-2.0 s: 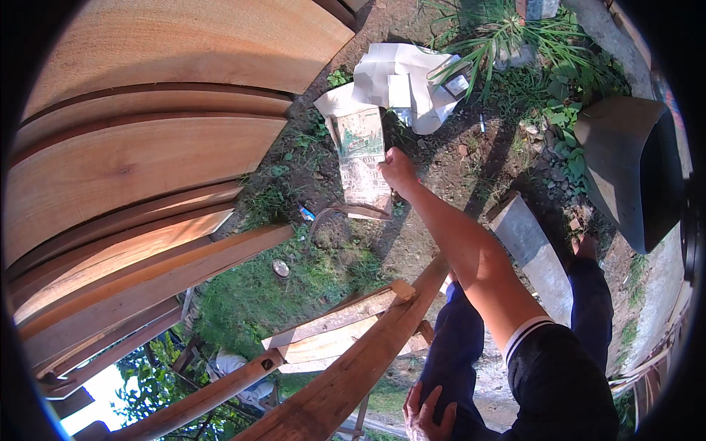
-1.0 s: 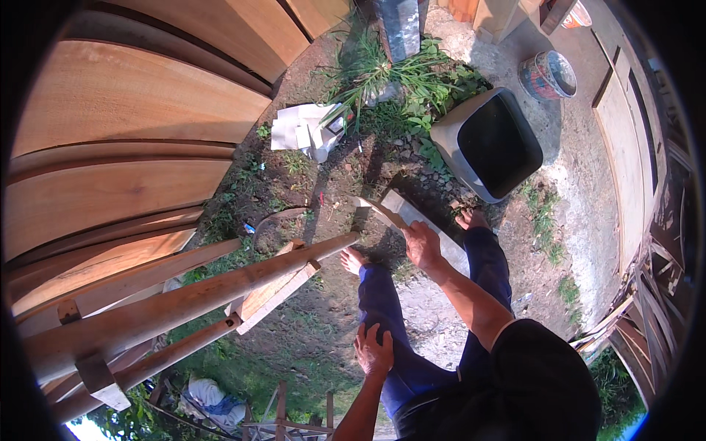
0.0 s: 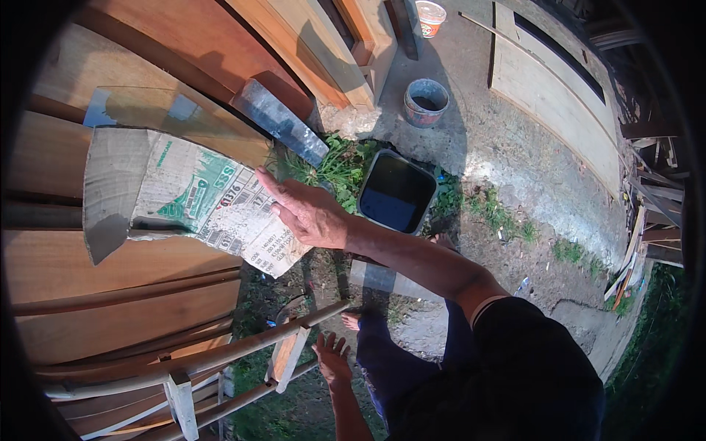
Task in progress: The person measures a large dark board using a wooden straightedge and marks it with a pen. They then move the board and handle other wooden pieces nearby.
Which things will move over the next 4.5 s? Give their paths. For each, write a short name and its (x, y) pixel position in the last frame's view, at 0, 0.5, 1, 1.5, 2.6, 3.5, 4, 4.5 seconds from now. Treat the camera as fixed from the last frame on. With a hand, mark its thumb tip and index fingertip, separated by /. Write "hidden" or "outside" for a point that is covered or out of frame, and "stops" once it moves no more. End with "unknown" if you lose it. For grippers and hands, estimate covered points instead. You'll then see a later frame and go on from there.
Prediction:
flattened printed cardboard piece: (196, 198) (426, 225) (500, 134) (499, 25) outside outside outside outside
left hand: (311, 346)/(321, 333) (386, 284)/(394, 281) (469, 129)/(465, 141) (466, 14)/(471, 18) outside (528, 3)/(534, 15) outside unknown
right hand: (288, 217)/(275, 180) (462, 231)/(449, 204) (542, 150)/(528, 127) (535, 47)/(523, 40) outside outside outside unknown

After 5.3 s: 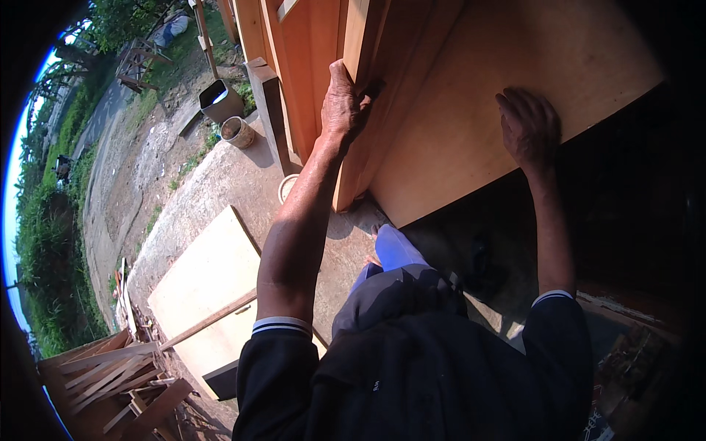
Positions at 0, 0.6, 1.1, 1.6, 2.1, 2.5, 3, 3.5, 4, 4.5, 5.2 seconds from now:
wooden door frame with diagonal brace: (322, 72) (322, 72) (322, 72) (322, 72) (322, 72) (322, 72) (322, 72) (315, 69) (309, 68) (296, 62) (310, 57)
left hand: (373, 87)/(351, 68) (373, 95)/(351, 64) (372, 92)/(351, 61) (367, 89)/(349, 61) (377, 93)/(351, 70) (367, 92)/(345, 66) (370, 81)/(346, 69) (367, 79)/(344, 64) (358, 81)/(338, 66) (352, 88)/(331, 72) (358, 99)/(343, 70)

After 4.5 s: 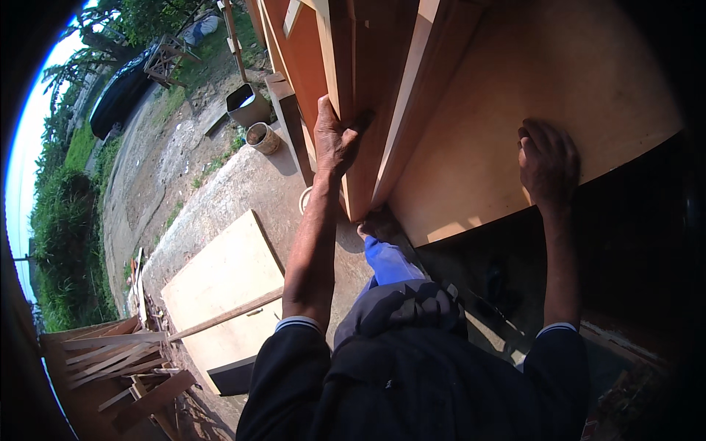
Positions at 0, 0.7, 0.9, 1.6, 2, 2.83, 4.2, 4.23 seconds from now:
wooden door frame with diagonal brace: (314, 83) (339, 76) (335, 73) (326, 77) (341, 74) (332, 92) (351, 116) (351, 116)
left hand: (370, 114)/(349, 97) (377, 124)/(362, 93) (374, 120)/(357, 89) (362, 128)/(342, 97) (378, 112)/(358, 87) (379, 104)/(348, 82) (353, 331)/(343, 329) (352, 330)/(342, 328)
right hand: (526, 145)/(526, 135) (530, 149)/(529, 130) (529, 148)/(528, 130) (539, 153)/(534, 133) (530, 149)/(528, 135) stops

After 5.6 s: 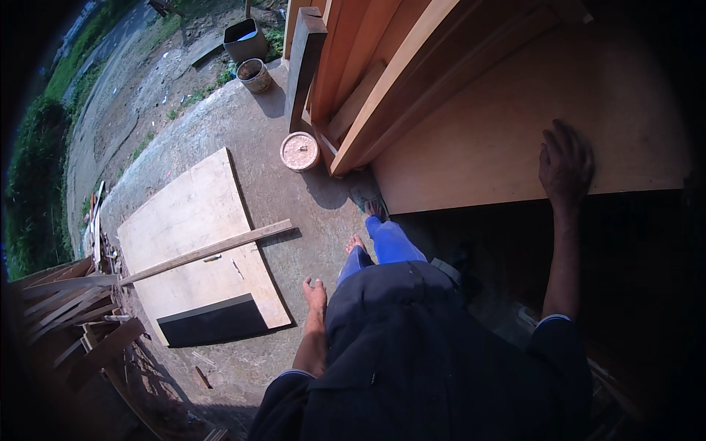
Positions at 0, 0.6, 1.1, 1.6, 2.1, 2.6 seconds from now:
left hand: (319, 280)/(309, 278) (320, 287)/(314, 287) (331, 352)/(332, 350) (322, 365)/(325, 362) (288, 375)/(292, 372) (276, 346)/(280, 345)
right hand: (548, 147)/(550, 132) (418, 225)/(414, 213) (328, 237)/(327, 230) (298, 252)/(301, 247) (250, 290)/(256, 287) (251, 303)/(254, 295)

